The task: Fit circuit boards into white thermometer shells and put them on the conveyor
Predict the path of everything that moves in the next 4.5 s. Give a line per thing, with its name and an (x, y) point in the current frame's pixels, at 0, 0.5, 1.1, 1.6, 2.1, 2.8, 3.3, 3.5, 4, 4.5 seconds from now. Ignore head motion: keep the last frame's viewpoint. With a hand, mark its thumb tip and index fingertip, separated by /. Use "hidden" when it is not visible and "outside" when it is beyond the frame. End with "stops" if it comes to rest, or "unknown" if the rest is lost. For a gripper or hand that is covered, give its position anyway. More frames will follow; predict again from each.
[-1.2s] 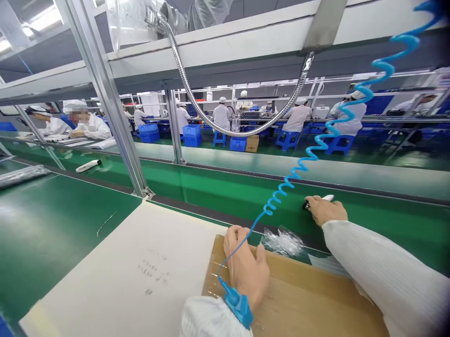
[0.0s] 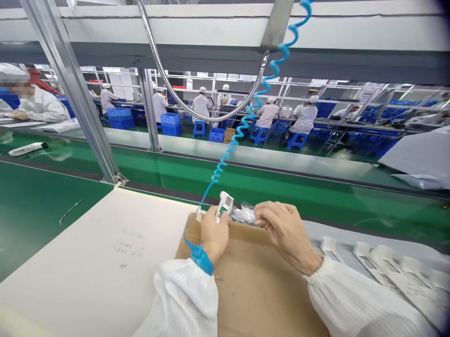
white thermometer body with green circuit board: (224, 207) (226, 204) (240, 209) (237, 211) (261, 219) (280, 247) (255, 230) (257, 232) (267, 230) (277, 245)
white thermometer front cover with display window: (331, 252) (315, 244) (299, 236) (261, 223) (265, 221) (285, 246) (262, 229) (263, 230) (273, 227) (285, 242)
left hand: (229, 215)/(230, 213) (243, 212)/(236, 206) (257, 219)/(249, 214) (241, 210)/(242, 215) (260, 228)/(257, 219) (281, 261)/(270, 238) (270, 235)/(264, 218) (273, 238)/(264, 218) (254, 224)/(257, 230) (298, 269)/(273, 232)
right hand: (263, 211)/(260, 220) (302, 223)/(305, 220) (304, 215)/(300, 206) (273, 219)/(261, 208) (271, 221)/(265, 207) (289, 216)/(282, 226) (262, 222)/(254, 221) (270, 216)/(260, 221) (288, 214)/(274, 211) (275, 215)/(269, 210)

